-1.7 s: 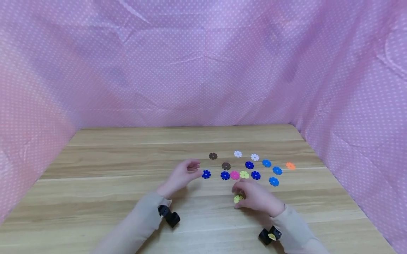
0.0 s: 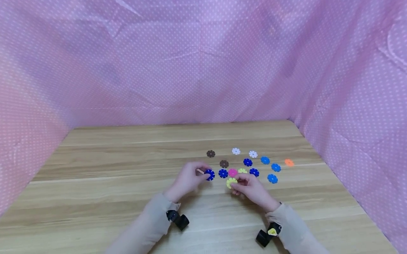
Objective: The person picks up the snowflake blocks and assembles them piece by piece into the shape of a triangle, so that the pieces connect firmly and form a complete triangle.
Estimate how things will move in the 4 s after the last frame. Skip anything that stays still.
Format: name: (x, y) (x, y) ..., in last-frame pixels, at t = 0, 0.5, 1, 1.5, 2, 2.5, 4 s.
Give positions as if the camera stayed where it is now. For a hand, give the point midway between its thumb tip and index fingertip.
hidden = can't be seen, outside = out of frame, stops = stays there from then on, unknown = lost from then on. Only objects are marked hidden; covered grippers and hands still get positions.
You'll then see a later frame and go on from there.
dark blue snowflake block: (209, 175) (208, 177) (205, 175) (205, 176) (206, 180) (203, 175) (199, 177)
yellow snowflake block: (231, 183) (223, 174) (217, 172) (215, 174) (214, 178) (212, 177) (208, 177)
left hand: (209, 175) (207, 177) (205, 175) (205, 178) (206, 184) (204, 179) (205, 178)
right hand: (229, 186) (221, 173) (212, 172) (211, 173) (210, 177) (207, 177) (250, 179)

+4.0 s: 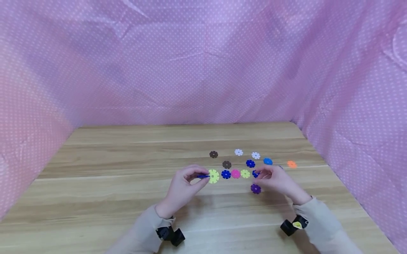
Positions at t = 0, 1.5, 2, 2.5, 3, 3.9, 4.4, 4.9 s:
purple snowflake block: (256, 188) (243, 178) (229, 177) (223, 173) stops
right hand: (253, 179) (245, 180) (230, 177) (224, 175) (223, 176) (224, 176) (223, 179) (223, 179)

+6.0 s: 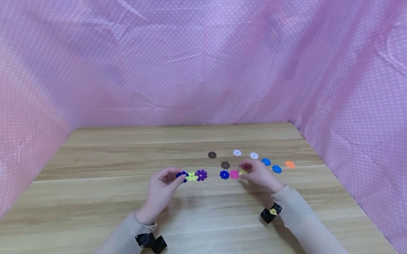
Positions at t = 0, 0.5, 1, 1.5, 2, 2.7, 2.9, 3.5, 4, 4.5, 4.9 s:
dark blue snowflake block: (182, 176) (183, 177) (182, 177) (184, 176) (186, 176) (190, 176) (190, 177) (191, 180) (192, 183) stops
yellow snowflake block: (191, 176) (192, 177) (193, 177) (193, 177) (196, 175) (199, 176) (199, 176) (201, 181) (201, 183) stops
purple snowflake block: (202, 175) (202, 176) (202, 175) (203, 175) (206, 174) (208, 175) (209, 175) (210, 179) (210, 182) stops
yellow snowflake block: (242, 173) (243, 173) (243, 174) (243, 174) (227, 173) (219, 174) (219, 174) (220, 177) (219, 179) (219, 181) (219, 183)
left hand: (183, 176) (183, 177) (183, 177) (184, 177) (187, 175) (190, 177) (191, 178) (193, 182) (194, 185) stops
right hand: (239, 173) (241, 177) (241, 178) (242, 176) (227, 176) (217, 173) (217, 173) (217, 176) (216, 180) (217, 181) (216, 183)

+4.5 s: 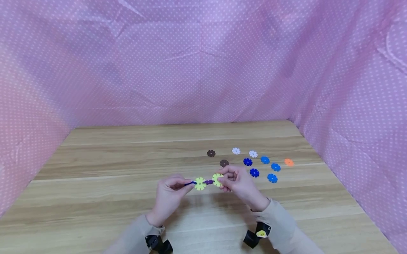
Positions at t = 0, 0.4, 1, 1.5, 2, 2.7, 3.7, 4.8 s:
dark blue snowflake block: (190, 183) (190, 184) (191, 185) (187, 177) (184, 177) stops
yellow snowflake block: (200, 183) (199, 185) (201, 184) (196, 179) (193, 178) stops
purple snowflake block: (209, 182) (208, 183) (209, 180) (205, 180) (203, 179) stops
yellow snowflake block: (218, 180) (217, 182) (217, 178) (213, 180) (211, 181) (210, 180) stops
left hand: (193, 186) (192, 187) (193, 187) (189, 179) (196, 175) (199, 183) (196, 179) (196, 179)
right hand: (215, 180) (214, 182) (214, 179) (211, 180) (210, 180) (215, 174) (228, 172) (225, 177)

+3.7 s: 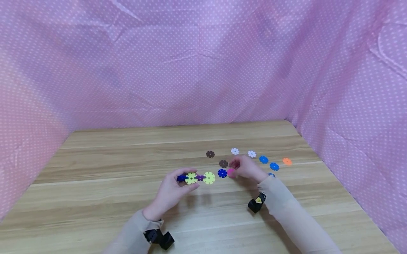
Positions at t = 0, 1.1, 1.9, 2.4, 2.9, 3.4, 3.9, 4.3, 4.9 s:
dark blue snowflake block: (182, 178) (182, 178) (181, 177) (180, 177) (181, 178) (182, 179) (182, 179) (185, 165) (188, 152)
yellow snowflake block: (191, 179) (192, 178) (190, 177) (189, 176) (191, 177) (192, 179) (192, 179) (194, 168) (192, 159)
purple snowflake block: (200, 178) (201, 178) (200, 176) (199, 174) (200, 176) (200, 178) (201, 178) (202, 171) (195, 167)
yellow snowflake block: (209, 178) (210, 178) (208, 175) (208, 174) (209, 176) (209, 178) (210, 178) (209, 175) (199, 175)
pink snowflake block: (231, 172) (230, 171) (220, 173) (219, 172) (220, 173) (219, 177) (218, 177) (217, 178) (203, 184)
left hand: (197, 180) (197, 180) (195, 178) (194, 177) (196, 178) (198, 181) (197, 181) (188, 168) (187, 168)
right hand: (228, 172) (225, 177) (218, 175) (218, 175) (218, 176) (219, 179) (216, 180) (216, 181) (203, 183)

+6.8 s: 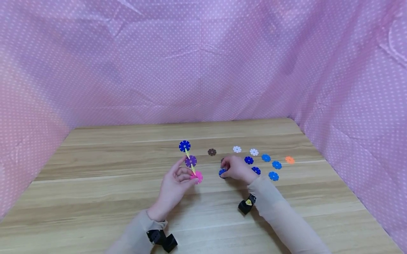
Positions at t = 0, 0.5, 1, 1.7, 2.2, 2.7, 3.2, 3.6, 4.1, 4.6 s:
dark blue snowflake block: (184, 145) (189, 147) (194, 147) (195, 147) (198, 148) (198, 150) (195, 148) stops
yellow snowflake block: (188, 154) (192, 155) (195, 155) stops
dark blue snowflake block: (223, 172) (215, 175) (210, 178) stops
right hand: (219, 175) (213, 179) (207, 183) (206, 182) (204, 183) (205, 182) stops

